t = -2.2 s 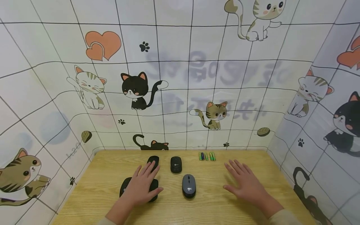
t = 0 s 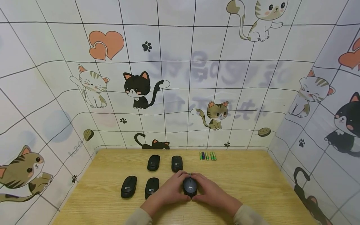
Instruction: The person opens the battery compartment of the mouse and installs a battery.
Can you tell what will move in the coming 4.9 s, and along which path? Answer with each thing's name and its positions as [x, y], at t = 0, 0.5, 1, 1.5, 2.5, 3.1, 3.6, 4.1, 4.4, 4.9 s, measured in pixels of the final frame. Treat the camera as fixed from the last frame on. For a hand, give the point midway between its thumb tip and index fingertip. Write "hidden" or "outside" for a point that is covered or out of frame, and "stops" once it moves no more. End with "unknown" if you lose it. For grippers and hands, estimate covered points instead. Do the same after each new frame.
gray and black wireless mouse: [190, 186] [191, 186] [191, 184] [191, 182] [193, 189] [194, 191] [194, 192] stops
right hand: [192, 187] [193, 186] [194, 184] [194, 182] [195, 180] [196, 180] [196, 183] [195, 183] [194, 182] [197, 180]

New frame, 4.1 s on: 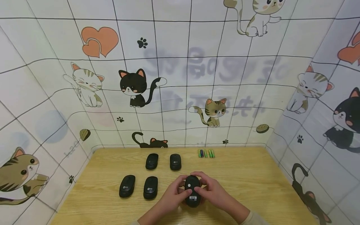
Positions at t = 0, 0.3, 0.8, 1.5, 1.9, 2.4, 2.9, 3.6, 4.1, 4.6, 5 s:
black battery cover: [193, 179] [192, 178] [194, 178] [201, 172] [204, 172] [211, 169] stops
right hand: [194, 182] [193, 180] [195, 179] [203, 173] [206, 173] [213, 170] [214, 166] [214, 166] [215, 168] [217, 162] [217, 153]

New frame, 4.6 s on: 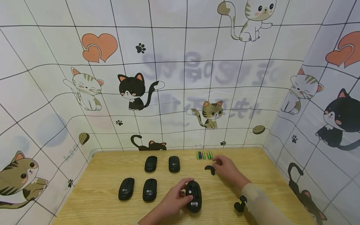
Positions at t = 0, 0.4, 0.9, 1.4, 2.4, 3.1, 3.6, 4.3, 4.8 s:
green battery: [212, 155] [212, 155] [212, 155] [211, 155] [214, 155] [208, 160] [202, 167] [195, 181] [194, 187]
right hand: [215, 163] [215, 154] [213, 153] [213, 154] [216, 154] [211, 158] [204, 166] [197, 180] [195, 184]

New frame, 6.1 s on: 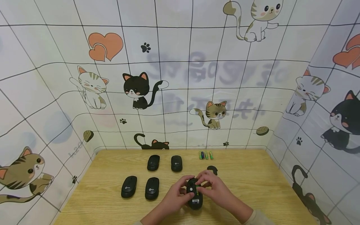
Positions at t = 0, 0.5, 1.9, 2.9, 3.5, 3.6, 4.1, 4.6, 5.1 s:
gray and black wireless mouse: [195, 194] [196, 192] [196, 193] [196, 193] [196, 191] [196, 191] [197, 188] [199, 184] [201, 175]
green battery: [198, 190] [199, 189] [199, 190] [199, 190] [198, 186] [198, 186] [200, 183] [201, 180] [203, 171]
left hand: [197, 185] [197, 184] [198, 185] [199, 185] [197, 181] [197, 181] [198, 186] [201, 184] [203, 176]
right hand: [198, 187] [199, 187] [199, 183] [199, 183] [198, 186] [198, 187] [201, 188] [201, 185] [204, 176]

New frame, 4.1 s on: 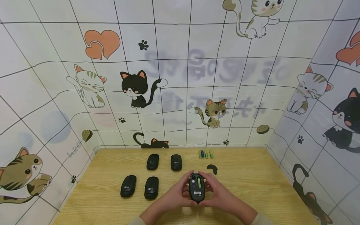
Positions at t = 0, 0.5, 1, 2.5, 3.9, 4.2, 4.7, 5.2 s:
gray and black wireless mouse: [196, 187] [198, 184] [201, 176] [200, 170] stops
green battery: [199, 182] [201, 180] [203, 171] [203, 166] stops
left hand: [197, 186] [201, 184] [203, 175] [202, 171] [201, 169] [196, 166] [184, 162] [178, 162]
right hand: [200, 187] [201, 185] [203, 175] [203, 171] [203, 168] [201, 166] [189, 163] [180, 162]

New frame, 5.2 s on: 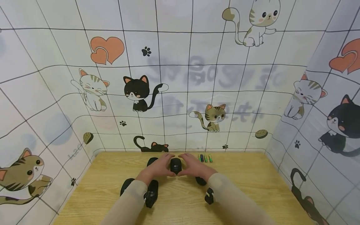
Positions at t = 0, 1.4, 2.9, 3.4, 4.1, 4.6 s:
black wireless mouse: [175, 166] [177, 164] [188, 187] [188, 189] [190, 189] [191, 187]
left hand: [178, 165] [179, 165] [190, 187] [191, 189] [192, 189] [194, 190]
right hand: [180, 166] [180, 166] [192, 188] [192, 191] [193, 191] [194, 188]

